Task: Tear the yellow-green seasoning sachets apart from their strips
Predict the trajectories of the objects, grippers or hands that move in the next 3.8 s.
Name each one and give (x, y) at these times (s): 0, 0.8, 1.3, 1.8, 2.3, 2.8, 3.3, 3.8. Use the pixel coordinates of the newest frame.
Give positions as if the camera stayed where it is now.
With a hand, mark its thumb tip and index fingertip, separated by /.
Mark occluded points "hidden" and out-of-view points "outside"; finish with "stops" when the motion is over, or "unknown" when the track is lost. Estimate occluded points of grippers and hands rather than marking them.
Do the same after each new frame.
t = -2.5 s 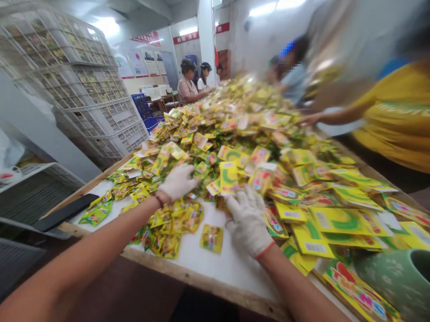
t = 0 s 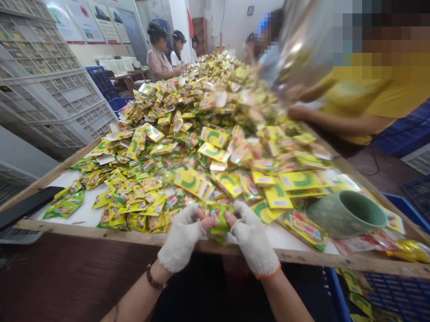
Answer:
yellow-green carton: (204, 190) (197, 182) (205, 207) (211, 222) (219, 226) (220, 228) (210, 278) outside
bunch of yellow-green sachets: (218, 222) (234, 211) (232, 215) (230, 219) (227, 217) (226, 226) hidden hidden
left hand: (215, 218)/(203, 224) (188, 188)/(196, 169) (210, 215)/(208, 190) (201, 228)/(215, 205) (206, 234)/(219, 208) (200, 230)/(219, 212) (211, 268)/(214, 246) (216, 312)/(210, 311)
right hand: (224, 210)/(228, 217) (234, 202)/(232, 211) (233, 201)/(229, 200) (229, 203)/(234, 210) (230, 210)/(229, 208) (234, 232)/(229, 241) (223, 264)/(215, 266) (223, 304)/(228, 317)

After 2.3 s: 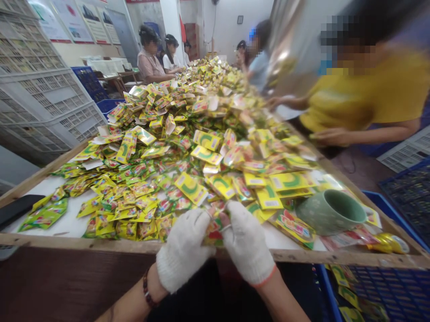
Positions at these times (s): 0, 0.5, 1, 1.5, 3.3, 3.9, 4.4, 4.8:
yellow-green carton: (212, 230) (213, 232) (204, 285) outside outside hidden hidden hidden
bunch of yellow-green sachets: (221, 220) (220, 229) hidden hidden hidden hidden hidden hidden
bunch of yellow-green sachets: hidden hidden hidden hidden hidden (190, 229) (178, 231) (199, 236)
left hand: (200, 239)/(213, 212) (194, 235)/(213, 215) (205, 273)/(209, 251) (211, 319)/(205, 319) outside (180, 227)/(180, 224) (173, 228)/(167, 221) (197, 238)/(190, 230)
right hand: (224, 213)/(223, 211) (228, 236)/(223, 245) (218, 268)/(209, 271) (219, 311)/outside unknown

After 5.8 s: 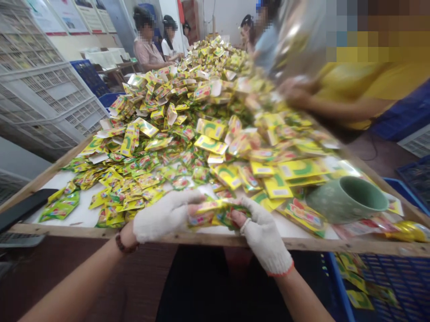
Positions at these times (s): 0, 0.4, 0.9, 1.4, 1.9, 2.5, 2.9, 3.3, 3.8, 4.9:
yellow-green carton: (204, 213) (202, 215) (210, 224) (210, 224) (210, 280) outside outside outside outside hidden
bunch of yellow-green sachets: (231, 216) (234, 214) (228, 219) (223, 221) hidden hidden hidden hidden hidden hidden
left hand: (200, 211)/(205, 200) (199, 221)/(207, 201) (203, 230)/(212, 206) (202, 231)/(210, 205) (206, 268)/(211, 243) (223, 317)/(215, 320) outside/(219, 284) outside/(224, 314) (203, 227)/(208, 228) (199, 210)/(201, 206)
right hand: (231, 209)/(227, 204) (234, 206)/(232, 199) (229, 215)/(225, 207) (233, 223)/(231, 209) (220, 265)/(221, 276) (230, 310)/(231, 316) (234, 311)/(230, 319) outside (359, 319)/(333, 303) (224, 215)/(221, 213)

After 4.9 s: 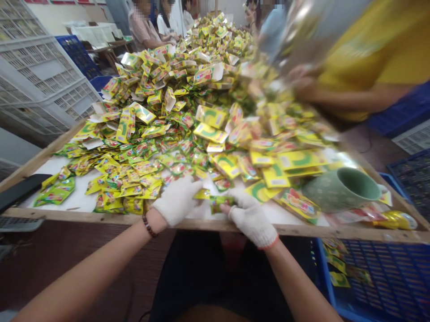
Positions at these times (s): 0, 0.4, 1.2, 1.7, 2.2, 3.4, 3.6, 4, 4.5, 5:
yellow-green carton: (226, 165) (226, 165) (226, 165) (205, 157) (210, 190) (219, 203) (219, 203) (219, 205) (218, 250) (221, 297)
bunch of yellow-green sachets: (220, 205) (223, 196) (240, 192) (251, 189) (246, 190) (235, 201) (232, 201) hidden hidden hidden
left hand: (197, 198)/(199, 194) (206, 199)/(212, 192) (226, 170)/(220, 173) (210, 163)/(210, 152) (206, 194)/(212, 179) (211, 207)/(219, 186) (212, 207)/(219, 185) (214, 207)/(217, 187) (212, 238)/(203, 219) (220, 275)/(214, 266)
right hand: (222, 203)/(219, 201) (226, 187)/(226, 193) (235, 189)/(235, 188) (252, 183)/(247, 181) (244, 183)/(243, 183) (239, 197)/(232, 192) (234, 195)/(229, 193) (224, 209)/(221, 206) (230, 237)/(231, 222) (232, 267)/(232, 264)

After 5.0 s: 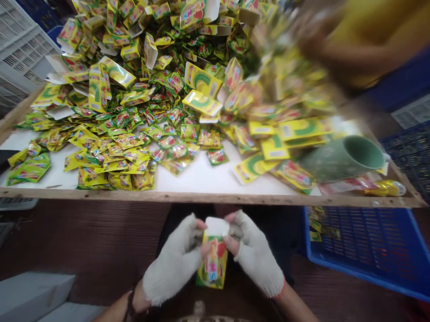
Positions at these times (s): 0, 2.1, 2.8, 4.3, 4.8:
yellow-green carton: (202, 104) (202, 104) (202, 104) (198, 164) (206, 172)
bunch of yellow-green sachets: hidden (205, 145) (218, 163) (231, 164) (230, 169)
left hand: (212, 242)/(207, 234) (189, 140)/(182, 151) (216, 160)/(217, 162) (191, 172)/(199, 153) (196, 180)/(209, 161)
right hand: (224, 235)/(224, 232) (217, 160)/(217, 154) (217, 162)/(214, 153) (227, 161)/(222, 154) (227, 164)/(224, 165)

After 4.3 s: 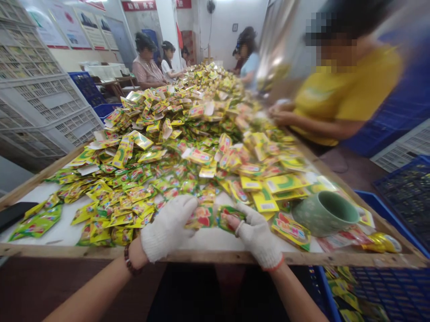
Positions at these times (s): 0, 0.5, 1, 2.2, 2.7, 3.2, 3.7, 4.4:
yellow-green carton: (200, 217) (207, 226) (210, 222) (216, 313) (216, 320) outside hidden hidden
left hand: (193, 225)/(201, 206) (198, 234)/(210, 214) (197, 230)/(206, 210) (211, 297)/(213, 283) (205, 313)/(214, 277) outside/(224, 319) (186, 188)/(192, 188) (195, 192)/(192, 187)
right hand: (225, 216)/(221, 208) (226, 218)/(224, 219) (225, 222)/(220, 224) (228, 291)/(225, 272) (227, 297)/(221, 304) (232, 319)/outside unknown

